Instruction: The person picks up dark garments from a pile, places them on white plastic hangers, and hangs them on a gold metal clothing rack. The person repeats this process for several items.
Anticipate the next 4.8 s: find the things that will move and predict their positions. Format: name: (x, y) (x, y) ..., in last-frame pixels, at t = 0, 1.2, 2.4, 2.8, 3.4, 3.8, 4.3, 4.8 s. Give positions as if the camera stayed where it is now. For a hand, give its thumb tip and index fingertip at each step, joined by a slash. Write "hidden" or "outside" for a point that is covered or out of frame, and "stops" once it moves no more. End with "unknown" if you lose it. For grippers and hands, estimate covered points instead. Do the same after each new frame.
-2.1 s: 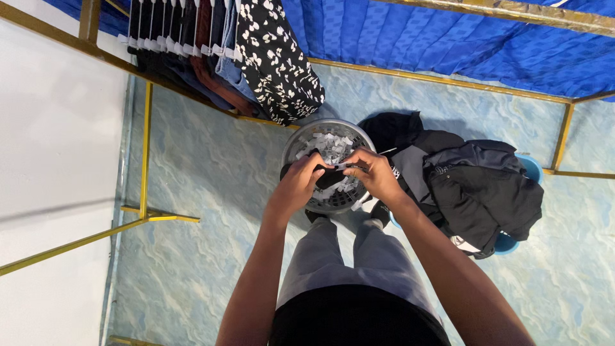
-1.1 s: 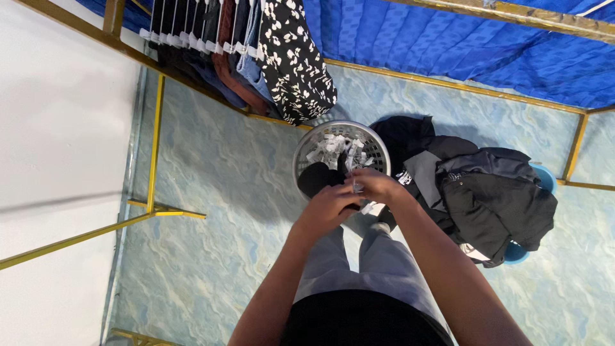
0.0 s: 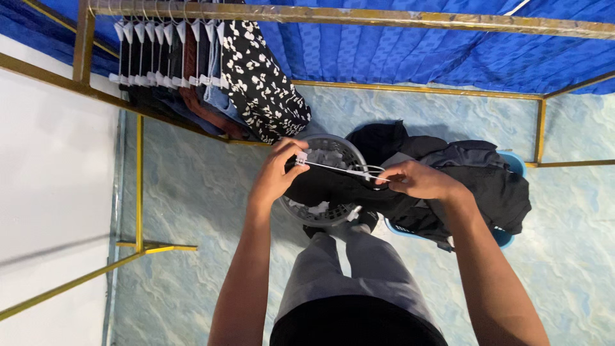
black knit garment: (341, 189) (331, 164) (269, 81) (269, 81) (267, 61) stops
white clip hanger: (354, 173) (322, 125) (266, 41) (265, 35) (269, 35) (250, 23) (248, 24) (244, 29)
left hand: (309, 167)/(302, 154) (320, 130)/(322, 118) (253, 33)/(249, 26) (250, 23)/(239, 18) (243, 26)/(227, 2) (230, 20)/(217, 3) (233, 21)/(221, 1) (256, 77)/(250, 69)
right hand: (389, 187)/(375, 182) (326, 135)/(323, 142) (272, 56)/(272, 65) (271, 53)/(272, 61) (268, 63)/(273, 55) (253, 35)/outside (248, 29)/(242, 4) (259, 39)/(259, 8)

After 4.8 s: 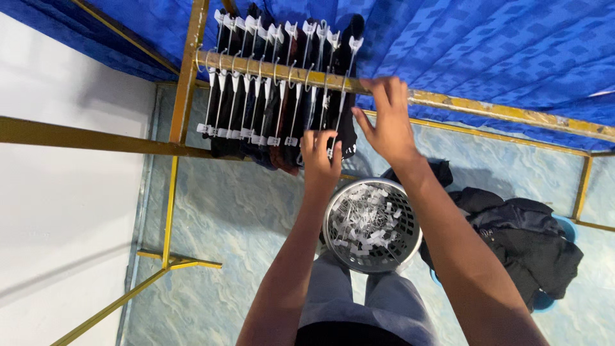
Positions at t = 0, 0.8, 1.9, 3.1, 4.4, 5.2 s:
black trousers: (530, 261) (530, 261) (530, 261) (508, 275) (514, 306) (488, 288)
left hand: (340, 144)/(335, 135) (352, 198)/(337, 178) (426, 291)/(431, 285) (469, 259)/(457, 251) (482, 286)/(463, 257) (446, 267)/(441, 254)
right hand: (356, 111)/(365, 83) (430, 247)/(429, 237) (456, 299)/(452, 286) (473, 301)/(474, 290) (508, 314)/(506, 305) (518, 292)/(523, 276)

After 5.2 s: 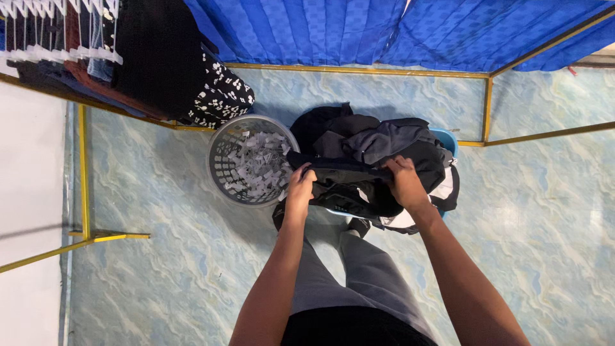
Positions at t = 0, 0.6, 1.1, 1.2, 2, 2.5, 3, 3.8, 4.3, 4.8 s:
black trousers: (351, 183) (349, 182) (347, 177) (346, 181) (347, 181) (339, 181) (343, 183) (316, 181) (286, 203) (287, 197)
left hand: (311, 172)/(313, 164) (293, 158)/(290, 152) (304, 167)/(303, 153) (315, 177)/(303, 166) (311, 163)/(310, 164) (292, 165)/(288, 158) (280, 173)/(280, 166) (288, 194)/(283, 189) (283, 223)/(273, 208) (261, 200)/(250, 189)
right hand: (389, 185)/(388, 167) (404, 182)/(401, 160) (382, 186)/(391, 157) (382, 187)/(383, 160) (394, 184)/(392, 161) (382, 185)/(387, 177) (404, 172)/(396, 169) (346, 179)/(349, 161) (299, 196)/(295, 194) (261, 181)/(258, 176)

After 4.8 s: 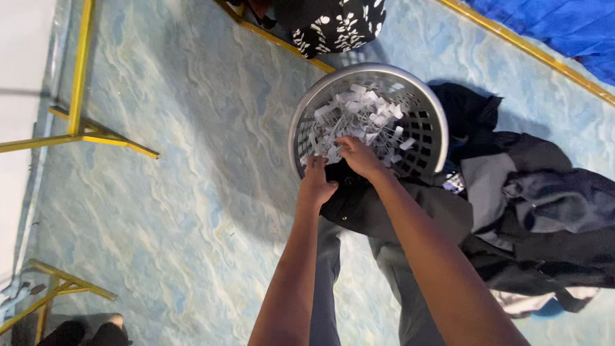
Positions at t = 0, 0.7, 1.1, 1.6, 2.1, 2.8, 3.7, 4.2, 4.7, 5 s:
black trousers: (384, 207) (396, 211) (409, 219) (411, 219) (407, 214) (384, 232) (435, 289) (448, 289) (479, 322) (470, 305)
white clip hanger: hidden hidden (382, 151) (374, 141) (366, 141) (411, 165) (541, 272) (564, 273) (525, 273) (492, 249)
left hand: (334, 182)/(325, 160) (341, 188)/(338, 171) (352, 204)/(351, 184) (349, 198)/(340, 174) (349, 197)/(355, 174) (360, 216)/(348, 200) (429, 250)/(424, 244) (445, 248)/(437, 238) (487, 256)/(490, 252) (470, 244)/(467, 252)
right hand: (340, 152)/(337, 141) (344, 143)/(344, 139) (368, 163)/(368, 161) (358, 159)/(356, 143) (353, 152)/(348, 141) (395, 177)/(408, 159) (529, 278)/(523, 267) (569, 286)/(556, 271) (542, 295)/(534, 275) (522, 308)/(524, 292)

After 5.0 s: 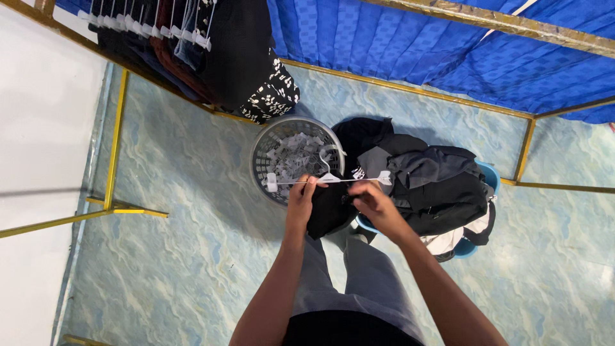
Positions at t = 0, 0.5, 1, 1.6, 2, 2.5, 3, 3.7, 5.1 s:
black trousers: (330, 211) (329, 210) (336, 202) (338, 203) (337, 203) (321, 176) (320, 174) (325, 174) (313, 182)
white clip hanger: (329, 179) (325, 178) (321, 175) (332, 174) (341, 170) (346, 160) (350, 162) (370, 159) (339, 166)
left hand: (313, 177)/(322, 186) (317, 178)/(321, 178) (323, 174)/(330, 174) (337, 176)/(342, 177) (348, 180)/(348, 164) (315, 161)/(312, 155) (305, 156)/(302, 155) (309, 167)/(301, 155) (315, 165)/(301, 155)
right hand: (354, 205)/(352, 196) (376, 189)/(372, 181) (371, 193)/(372, 183) (372, 178)/(375, 165) (342, 164)/(337, 161) (326, 170)/(345, 150) (339, 182)/(344, 154) (362, 179)/(367, 153) (321, 177)/(328, 168)

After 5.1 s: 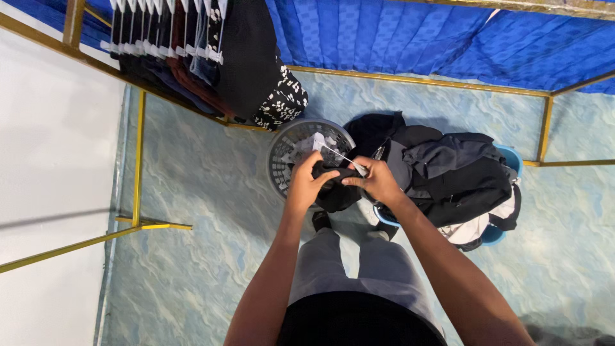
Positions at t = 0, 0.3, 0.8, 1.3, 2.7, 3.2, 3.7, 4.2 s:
white clip hanger: (360, 169) (366, 169) (374, 165) (388, 176) (371, 175) (374, 192) (373, 184) (369, 180)
left hand: (338, 171)/(324, 163) (332, 174)/(324, 164) (326, 167)/(320, 160) (336, 166)/(330, 161) (335, 165)/(327, 166) (340, 177)/(333, 173) (327, 171)/(326, 163) (325, 171)/(322, 167)
right hand: (344, 182)/(350, 172) (352, 180)/(356, 173) (365, 164)/(364, 166) (379, 170)/(381, 177) (351, 173)/(361, 155) (347, 173)/(344, 165) (343, 169)/(343, 165) (339, 163)/(344, 160)

